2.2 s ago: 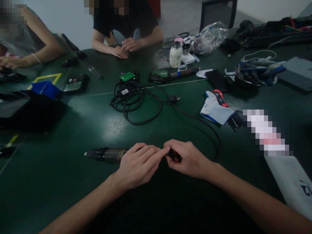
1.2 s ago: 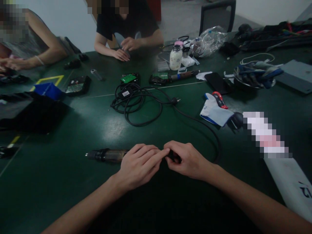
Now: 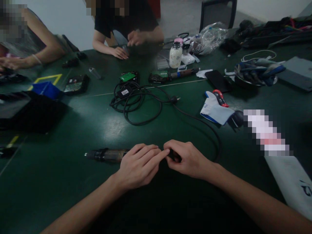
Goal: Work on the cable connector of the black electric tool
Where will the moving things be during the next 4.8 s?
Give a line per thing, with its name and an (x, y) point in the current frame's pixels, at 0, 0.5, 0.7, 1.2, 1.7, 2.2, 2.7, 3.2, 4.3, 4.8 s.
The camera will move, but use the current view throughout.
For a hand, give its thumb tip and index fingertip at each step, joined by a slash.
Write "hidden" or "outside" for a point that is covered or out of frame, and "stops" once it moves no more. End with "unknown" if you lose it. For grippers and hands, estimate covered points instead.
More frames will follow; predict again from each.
left hand: (159, 161)/(169, 150) (158, 158)/(168, 149) (159, 160)/(169, 150) (158, 160)/(168, 149) (158, 161)/(168, 151) (159, 160)/(168, 150) (158, 161)/(167, 151) (156, 160)/(166, 151) (155, 168)/(168, 162) (156, 167)/(168, 161)

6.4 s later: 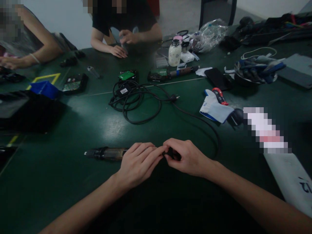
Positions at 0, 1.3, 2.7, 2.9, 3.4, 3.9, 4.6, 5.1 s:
right hand: (168, 157)/(164, 152) (168, 155)/(168, 159) (169, 160)/(170, 161) (169, 161)/(170, 160) (171, 160)/(171, 161) (168, 159)/(163, 152) stops

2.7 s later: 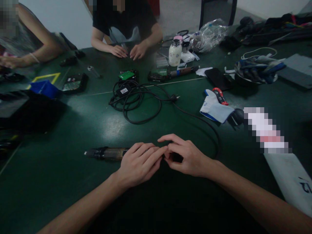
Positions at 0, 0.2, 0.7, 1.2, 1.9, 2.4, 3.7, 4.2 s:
right hand: (169, 160)/(170, 161) (170, 161)/(170, 160) (171, 160)/(172, 161) (169, 159)/(163, 152) stops

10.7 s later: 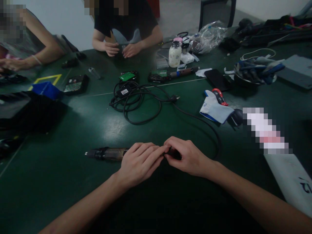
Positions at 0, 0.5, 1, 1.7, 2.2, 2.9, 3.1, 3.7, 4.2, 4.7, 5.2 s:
black electric screwdriver: (124, 155) (124, 154) (124, 155) (124, 155) (124, 155) (124, 154) (124, 154) (107, 148) (56, 153) (45, 157) (60, 152)
black power cable: (203, 122) (203, 121) (203, 121) (203, 121) (203, 121) (203, 121) (203, 122) (197, 123) (141, 138) (128, 129) (151, 148)
left hand: (160, 156)/(166, 147) (157, 159)/(167, 149) (159, 158)/(167, 148) (158, 158)/(167, 148) (159, 156)/(164, 148) (160, 155)/(162, 153) (160, 156)/(161, 155) (143, 134)/(143, 132) (91, 114)/(88, 114) (76, 117)/(65, 116) (108, 120)/(98, 125)
right hand: (169, 156)/(165, 153) (168, 156)/(165, 152) (168, 156)/(166, 152) (168, 156)/(165, 152) (168, 156)/(166, 154) (167, 156)/(166, 155) (167, 158)/(167, 159) (174, 147)/(169, 145) (180, 137)/(175, 134) (179, 138)/(174, 136) (179, 137)/(173, 134)

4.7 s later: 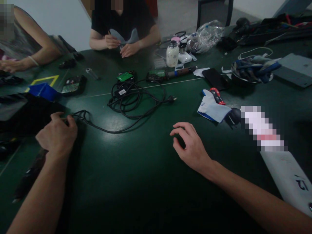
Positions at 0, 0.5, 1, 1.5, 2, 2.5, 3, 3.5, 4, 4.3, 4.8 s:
black electric screwdriver: (42, 159) (57, 154) (120, 158) (115, 152) (113, 149) (116, 149) (119, 152) stops
black power cable: (127, 129) (149, 148) (195, 181) (194, 135) (204, 119) (201, 117) stops
left hand: (73, 118)/(63, 117) (105, 121)/(96, 126) (164, 160)/(156, 161) (155, 151)/(153, 149) (151, 143)/(148, 136) (149, 146)/(150, 139) (154, 149)/(154, 145) (152, 152)/(154, 145) stops
right hand: (176, 138)/(171, 136) (176, 137)/(170, 134) (181, 134)/(174, 133) (158, 174)/(162, 160) (173, 142)/(170, 139) (169, 144)/(164, 141) (163, 149)/(164, 151) stops

